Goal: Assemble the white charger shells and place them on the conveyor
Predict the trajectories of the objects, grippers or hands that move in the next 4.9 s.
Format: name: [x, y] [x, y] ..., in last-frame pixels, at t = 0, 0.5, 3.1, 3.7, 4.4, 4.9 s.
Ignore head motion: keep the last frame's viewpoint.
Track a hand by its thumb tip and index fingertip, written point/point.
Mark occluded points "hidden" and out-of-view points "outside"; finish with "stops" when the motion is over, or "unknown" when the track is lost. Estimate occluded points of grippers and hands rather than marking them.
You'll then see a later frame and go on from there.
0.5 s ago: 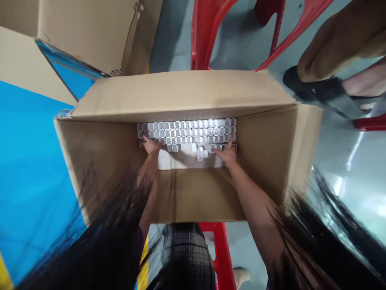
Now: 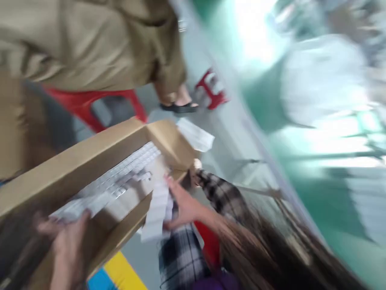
row of white charger shells: [157, 209] outside hidden hidden hidden hidden
row of white charger shells: [119, 183] [119, 183] [119, 183] [120, 182] [121, 184] [87, 206]
right hand: [167, 231]/[165, 174] outside [149, 165]/[154, 154] [144, 164]/[154, 151] [148, 163]/[156, 149] [152, 166]/[159, 145]

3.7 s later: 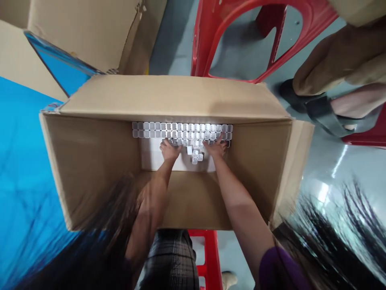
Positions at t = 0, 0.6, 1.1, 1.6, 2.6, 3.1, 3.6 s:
row of white charger shells: [172, 143] [171, 144] [127, 174] hidden hidden hidden hidden
row of white charger shells: [216, 143] [217, 144] [227, 165] hidden hidden hidden hidden
left hand: [181, 146]/[167, 139] [181, 145]/[166, 135] [130, 170]/[106, 152] unknown
right hand: [203, 142]/[222, 136] [207, 144]/[225, 134] [223, 171]/[253, 149] unknown

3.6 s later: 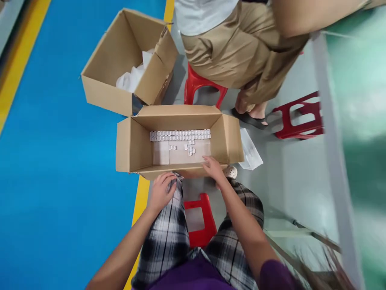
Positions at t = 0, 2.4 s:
white charger shell: [174, 147] [222, 185]
left hand: [174, 181]/[176, 178] [225, 209]/[214, 199]
right hand: [203, 163]/[202, 157] outside

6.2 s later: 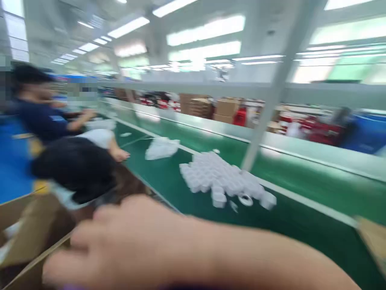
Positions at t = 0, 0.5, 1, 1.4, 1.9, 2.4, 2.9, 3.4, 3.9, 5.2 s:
white charger shell: [268, 201] [268, 201] [269, 201] [275, 192] [270, 189] [267, 189] [259, 183] [263, 190] stops
white charger shell: hidden hidden hidden [260, 186] [260, 186] [260, 186] [251, 184] [253, 164] [195, 70] hidden

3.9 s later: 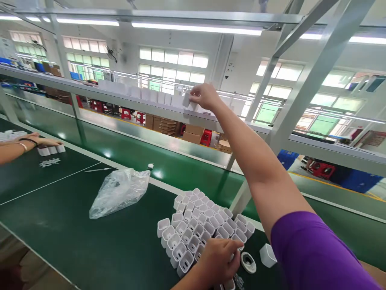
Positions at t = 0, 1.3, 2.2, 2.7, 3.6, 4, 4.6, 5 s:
white charger shell: hidden [214, 248] [214, 248] [214, 248] [216, 264] [239, 264] outside outside
pair of white charger shells: hidden hidden hidden hidden hidden [189, 228] [196, 270] outside
left hand: [236, 253]/[243, 245] outside [180, 265]/[178, 252] [187, 270]/[179, 241] [177, 249]/[174, 234] [189, 230]/[192, 226] [195, 266]/[190, 270] outside
right hand: [190, 97]/[189, 95] [277, 258]/[273, 250] [265, 276]/[259, 268] [259, 271]/[254, 265] [223, 277]/[224, 280] [240, 267]/[246, 274] outside/[248, 276] outside

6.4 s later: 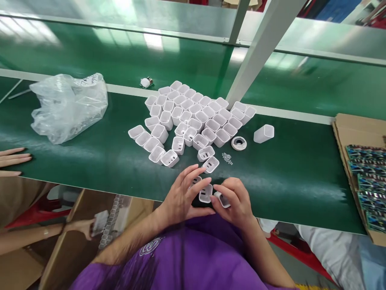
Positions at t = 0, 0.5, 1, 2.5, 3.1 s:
white charger shell: [223, 199] [226, 198] [205, 202] [174, 65] hidden
pair of white charger shells: [201, 189] [207, 194] [196, 199] [102, 103] outside
left hand: [214, 208]/[212, 180] [211, 207]/[214, 186] [207, 204]/[206, 190] [115, 105]/[97, 96] outside
right hand: [214, 194]/[212, 187] [223, 205]/[226, 185] [210, 212]/[211, 187] [168, 51]/[168, 55] unknown

